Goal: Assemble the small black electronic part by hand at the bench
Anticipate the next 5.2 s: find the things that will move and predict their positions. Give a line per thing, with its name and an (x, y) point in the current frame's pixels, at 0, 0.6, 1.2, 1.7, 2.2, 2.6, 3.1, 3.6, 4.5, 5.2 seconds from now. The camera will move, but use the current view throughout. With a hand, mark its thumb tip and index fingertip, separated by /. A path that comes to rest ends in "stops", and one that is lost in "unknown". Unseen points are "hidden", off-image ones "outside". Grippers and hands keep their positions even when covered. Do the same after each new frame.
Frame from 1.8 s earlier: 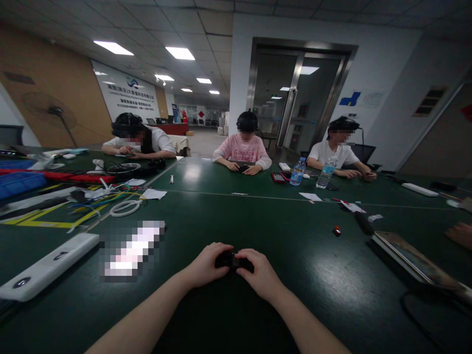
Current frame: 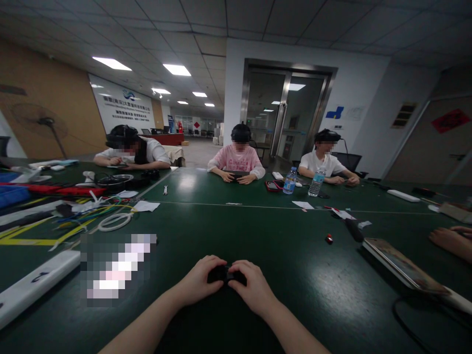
small black mating piece: (235, 276) (241, 269) (255, 261) (259, 251) (257, 253) (245, 259) (234, 275) stops
right hand: (232, 284)/(229, 275) (236, 274)/(235, 265) (249, 261)/(248, 251) (257, 254)/(258, 245) (255, 256)/(255, 246) (243, 264)/(242, 253) (232, 282)/(226, 273) (233, 286)/(227, 269) (235, 280)/(230, 266) (233, 283)/(228, 267)

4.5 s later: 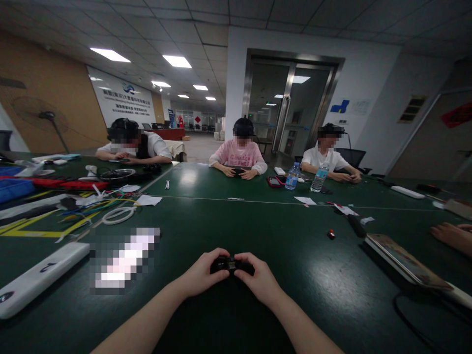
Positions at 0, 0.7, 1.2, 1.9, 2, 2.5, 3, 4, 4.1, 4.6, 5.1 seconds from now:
small black mating piece: (241, 265) (240, 268) (240, 270) (245, 263) (246, 262) (252, 251) (257, 247) (257, 247) (253, 249) (242, 266) (240, 269)
right hand: (237, 272)/(233, 259) (236, 276)/(231, 260) (234, 277)/(231, 266) (239, 267)/(237, 257) (240, 264)/(239, 256) (250, 255)/(249, 243) (255, 251)/(254, 242) (256, 251)/(255, 242) (253, 253)/(252, 244) (236, 271)/(232, 262) (238, 278)/(232, 260)

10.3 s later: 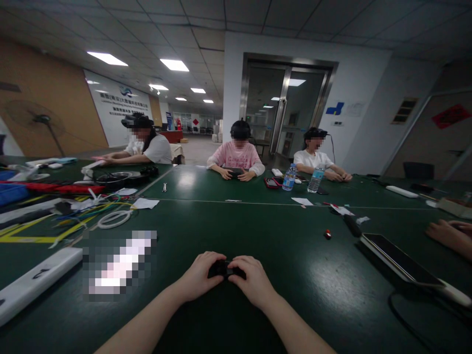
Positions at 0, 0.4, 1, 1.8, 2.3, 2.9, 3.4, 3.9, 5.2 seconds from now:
small black mating piece: (235, 271) (241, 264) (257, 249) (261, 244) (241, 263) (235, 271) stops
right hand: (232, 278)/(227, 269) (236, 268)/(233, 260) (254, 253)/(253, 244) (259, 249)/(260, 240) (237, 267)/(234, 258) (231, 277)/(226, 267) stops

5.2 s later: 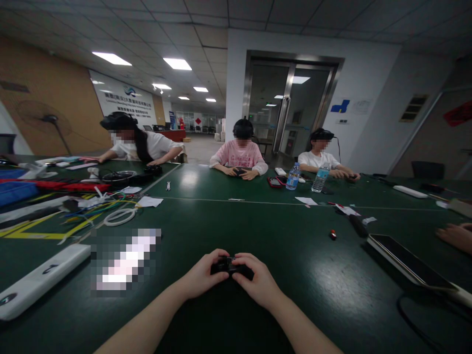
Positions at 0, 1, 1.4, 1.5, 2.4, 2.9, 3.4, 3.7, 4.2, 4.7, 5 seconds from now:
black electronic part body: (222, 265) (221, 266) (221, 268) (221, 268) (227, 261) (226, 258) (225, 260) (226, 260) (228, 258) stops
small black mating piece: (240, 269) (240, 269) (240, 271) (240, 272) (244, 261) (242, 261) (242, 263) (241, 263) (249, 251) (262, 237) (267, 236)
left hand: (227, 276)/(231, 258) (226, 279)/(230, 257) (227, 279)/(232, 258) (227, 280)/(232, 259) (234, 269)/(233, 255) (231, 266)/(231, 253) (231, 269)/(232, 254) stops
right hand: (236, 276)/(231, 264) (236, 276)/(232, 261) (236, 278)/(231, 265) (236, 279)/(231, 266) (238, 267)/(234, 257) (236, 267)/(232, 257) (236, 271)/(232, 260) (235, 271)/(232, 262) (245, 253)/(243, 247) (261, 240)/(259, 234) (267, 237)/(266, 231)

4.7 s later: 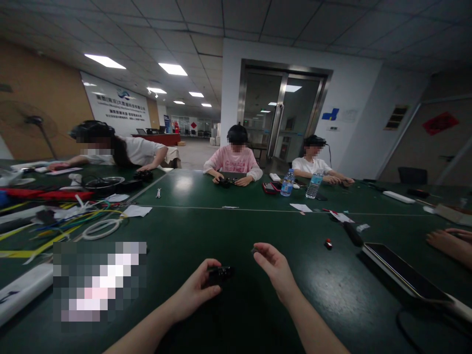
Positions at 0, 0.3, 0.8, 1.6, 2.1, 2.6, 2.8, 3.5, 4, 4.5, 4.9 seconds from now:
black electronic part body: (220, 274) (220, 275) (220, 275) (216, 280) stops
small black mating piece: (256, 250) (261, 249) (260, 250) (232, 283) (233, 285) (236, 282) (237, 282) (235, 284) stops
right hand: (254, 254)/(253, 246) (261, 250)/(259, 243) (262, 251)/(261, 243) (226, 290)/(223, 280) (227, 294)/(223, 281) (231, 291)/(226, 273) (233, 291)/(228, 273) (232, 291)/(228, 276) (231, 293)/(226, 282) stops

